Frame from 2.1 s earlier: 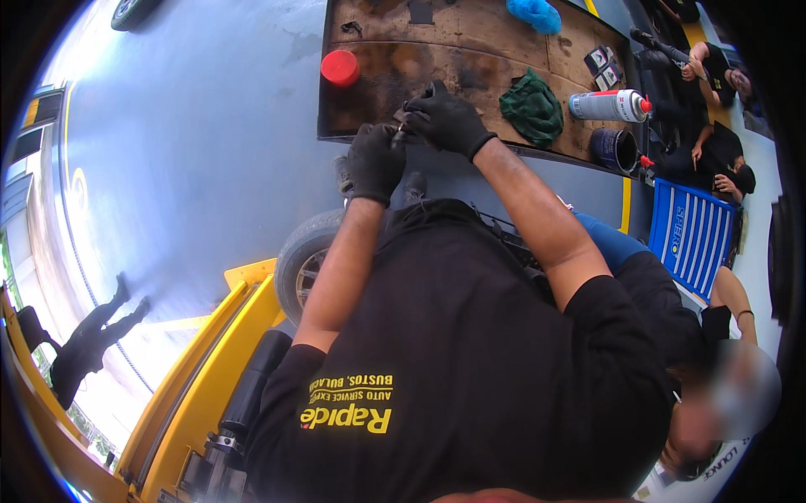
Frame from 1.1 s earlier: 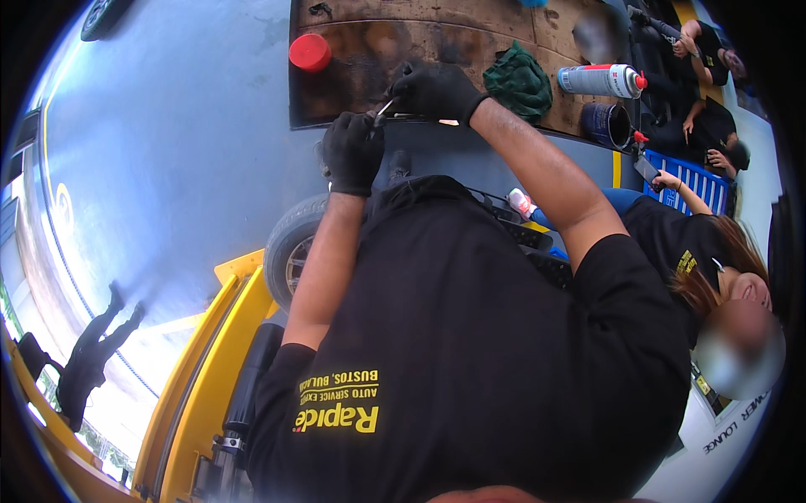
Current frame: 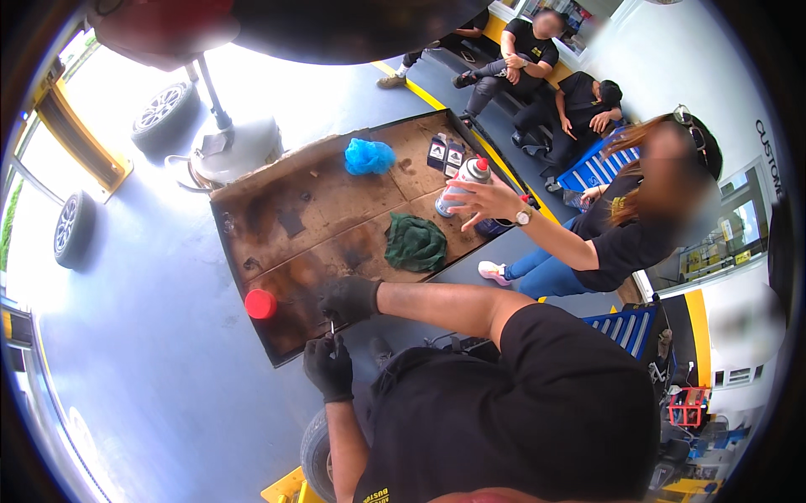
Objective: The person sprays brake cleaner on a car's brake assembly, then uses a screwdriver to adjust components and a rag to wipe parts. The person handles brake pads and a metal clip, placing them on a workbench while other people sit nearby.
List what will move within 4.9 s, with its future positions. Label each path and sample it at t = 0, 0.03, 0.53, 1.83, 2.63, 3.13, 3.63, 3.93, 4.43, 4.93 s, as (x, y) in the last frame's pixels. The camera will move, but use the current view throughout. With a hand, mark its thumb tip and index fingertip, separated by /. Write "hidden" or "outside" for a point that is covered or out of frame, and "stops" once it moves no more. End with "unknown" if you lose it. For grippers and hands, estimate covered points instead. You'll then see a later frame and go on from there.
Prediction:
right hand: (334, 318)/(333, 314) (334, 320)/(333, 316) (337, 320)/(335, 315) (335, 303)/(333, 304) (338, 321)/(337, 319) (339, 320)/(341, 316) (331, 323)/(334, 320) (327, 317)/(327, 317) (329, 319)/(326, 321) (328, 326)/(324, 328)

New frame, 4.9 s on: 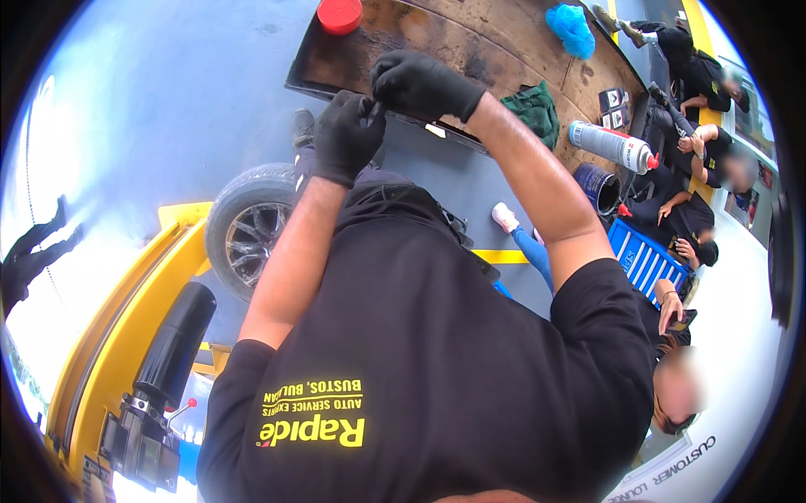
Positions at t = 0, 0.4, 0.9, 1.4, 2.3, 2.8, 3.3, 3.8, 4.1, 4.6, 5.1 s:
metal brake pin: (374, 102) (371, 103) (369, 110) (374, 95) (373, 93) (380, 77) (389, 68) (389, 62) (385, 68) outside outside
sheet of sandpaper: hidden hidden hidden (380, 80) (382, 72) (500, 139) (496, 178) (497, 190) (484, 192) (472, 199) (478, 209)
left hand: (379, 104)/(369, 106) (376, 109)/(367, 111) (374, 108)/(363, 112) (369, 103)/(363, 112) (371, 102)/(363, 112) (376, 97)/(360, 102) (371, 82)/(367, 80) (379, 87)/(365, 73) (375, 92)/(359, 76) outside outside
right hand: (383, 97)/(377, 95) (385, 92)/(382, 90) (380, 98)/(382, 99) (382, 89)/(380, 89) (388, 84)/(384, 82) (501, 110)/(502, 101) (501, 154)/(505, 146) (504, 168)/(509, 161) (493, 171)/(497, 163) (480, 181)/(485, 172) (484, 191)/(487, 183)

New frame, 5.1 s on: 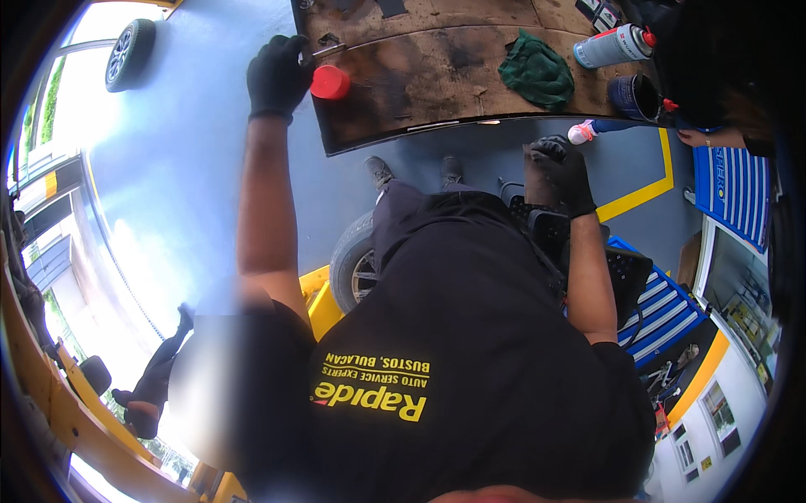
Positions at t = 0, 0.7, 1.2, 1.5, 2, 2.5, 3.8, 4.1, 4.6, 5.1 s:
metal brake pin: (325, 52) (343, 59) (343, 59) (343, 59) (343, 59) (343, 59) (344, 42) (340, 51) (320, 53) (320, 53)
metal brake pin: (433, 124) (433, 124) (433, 124) (451, 125) (449, 120) (380, 113) (335, 111) (335, 111) (328, 111) (345, 107)
sheet of sandpaper: (540, 176) (534, 164) (524, 157) (502, 149) (498, 149) (486, 147) (509, 138) (506, 144) (510, 134) (515, 127)
left hand: (308, 54)/(305, 42) (425, 120)/(434, 116) (429, 125)/(438, 124) (430, 125)/(436, 121) (431, 124)/(437, 121) (387, 139)/(382, 145) (330, 39)/(333, 34) (324, 49)/(328, 44) (344, 133)/(335, 134) (357, 122)/(342, 124)
right hand: (537, 157)/(536, 149) (527, 144)/(527, 134) (518, 126)/(517, 114) (481, 129)/(475, 126) (484, 131)/(470, 125) (483, 119)/(472, 101) (523, 121)/(518, 98) (517, 124)/(513, 103) (525, 119)/(519, 98) (511, 111)/(503, 107)

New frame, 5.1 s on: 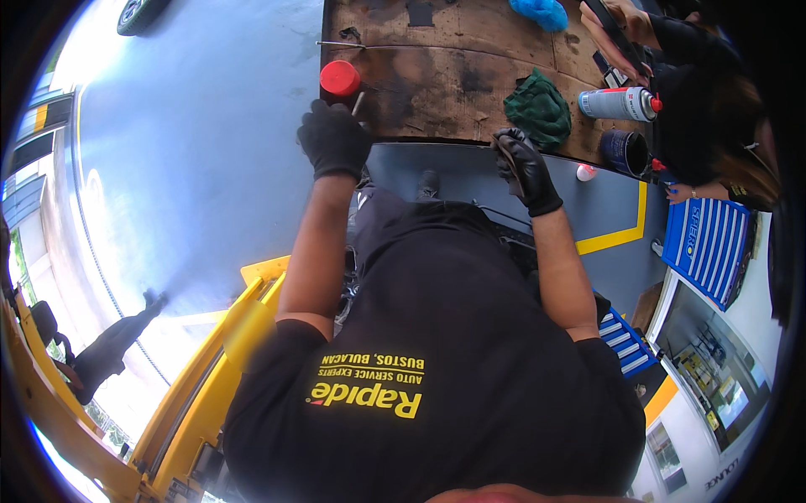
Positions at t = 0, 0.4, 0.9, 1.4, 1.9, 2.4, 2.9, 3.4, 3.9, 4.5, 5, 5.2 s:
metal brake pin: (358, 106) (407, 145) (397, 148) (396, 141) (397, 141) (394, 149) (395, 151) (390, 147) (393, 134) (384, 149) stops
sheet of sandpaper: (506, 158) (422, 134) (403, 128) (403, 115) (404, 115) (396, 127) (396, 129) (394, 123) (401, 107) (387, 128) stops
left hand: (356, 121)/(342, 120) (410, 147)/(397, 144) (399, 152)/(391, 156) (397, 149)/(388, 152) (398, 145)/(387, 151) (397, 147)/(388, 155) (394, 144)/(390, 156) (389, 142)/(394, 153) (385, 149)/(394, 154) (387, 142)/(391, 157) stops
right hand: (506, 142)/(499, 137) (417, 123)/(410, 105) (399, 131)/(401, 120) (400, 133)/(402, 125) (400, 130)/(400, 119) (399, 127)/(398, 120) (398, 130)/(390, 127) (399, 135)/(394, 130) (399, 112)/(394, 107) (392, 137)/(387, 134) stops

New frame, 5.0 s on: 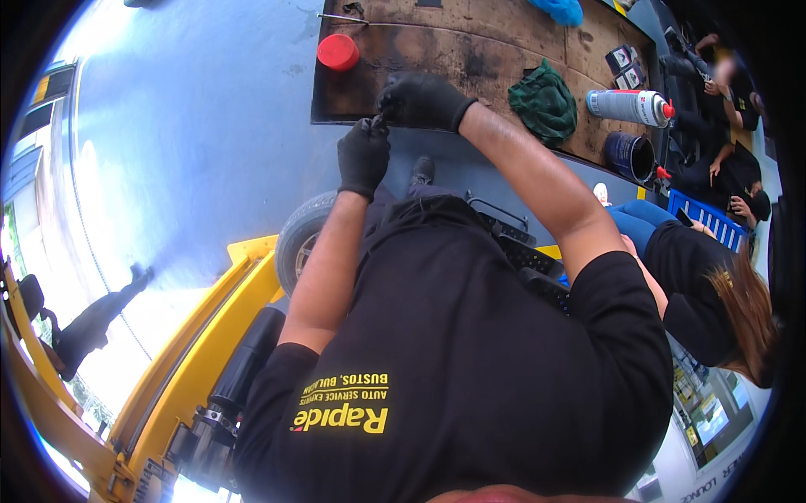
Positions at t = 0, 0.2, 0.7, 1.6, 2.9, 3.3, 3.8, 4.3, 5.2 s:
metal brake pin: (379, 119) (376, 120) (381, 118) (381, 112) (376, 112) (382, 103) (388, 100) (391, 101) (406, 88)
sheet of sandpaper: (387, 102) (384, 103) (386, 100) (390, 92) (384, 94) (394, 83) (444, 65) (456, 67) (480, 92)
left hand: (379, 118)/(380, 135) (378, 118)/(381, 134) (371, 111)/(389, 129) (370, 111)/(388, 127) (365, 111)/(384, 123) (366, 111)/(382, 123) (371, 112)/(382, 125) (375, 120)/(379, 129) (396, 119)/(391, 122)
right hand: (390, 111)/(385, 108) (386, 115)/(384, 111) (388, 114)/(384, 106) (390, 98)/(388, 94) (390, 94)/(384, 91) (391, 98)/(390, 93) (431, 65)/(433, 53) (448, 62)/(446, 47) (593, 80)/(632, 62)

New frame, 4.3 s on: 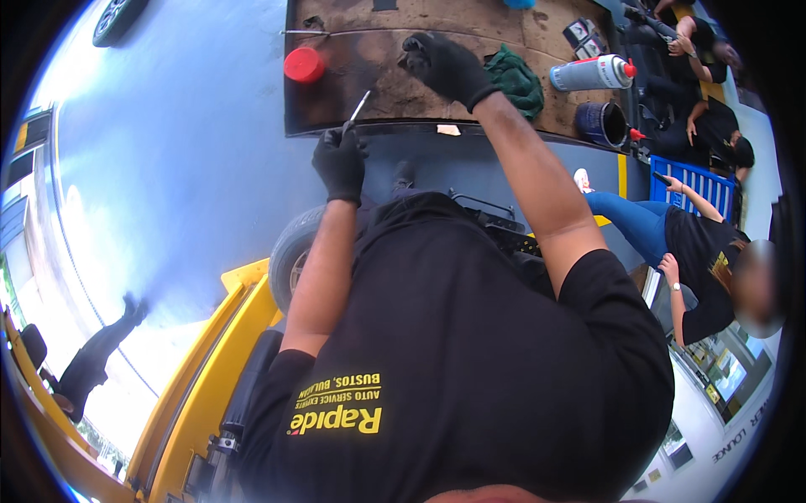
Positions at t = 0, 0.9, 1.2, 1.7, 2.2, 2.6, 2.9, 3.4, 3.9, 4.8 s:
metal brake pin: (359, 108) (371, 92) (386, 76) (388, 75) (327, 103) (316, 115) (304, 117) (287, 126) (269, 66) hidden
sheet of sandpaper: (416, 65) (442, 85) stops
brake cleaner spray can: (592, 73) (576, 64) (458, 110) (448, 89) (547, 84) (557, 61) (573, 48) stops
left hand: (346, 128)/(351, 137) (366, 123)/(362, 127) (381, 106)/(375, 108) (386, 103)/(376, 106) (320, 124)/(313, 133) (311, 126)/(303, 134) (294, 127)/(288, 135) (271, 139)/(269, 143) (239, 62)/(245, 61) (335, 88)/(333, 85)
right hand: (408, 62)/(404, 48) (548, 54)/(581, 28) (445, 133)/(430, 81) (438, 113)/(424, 63) (517, 70)/(569, 36) (539, 55)/(593, 39) (494, 25)/(537, 8) (291, 33)/(285, 31) (395, 60)/(394, 51) unknown

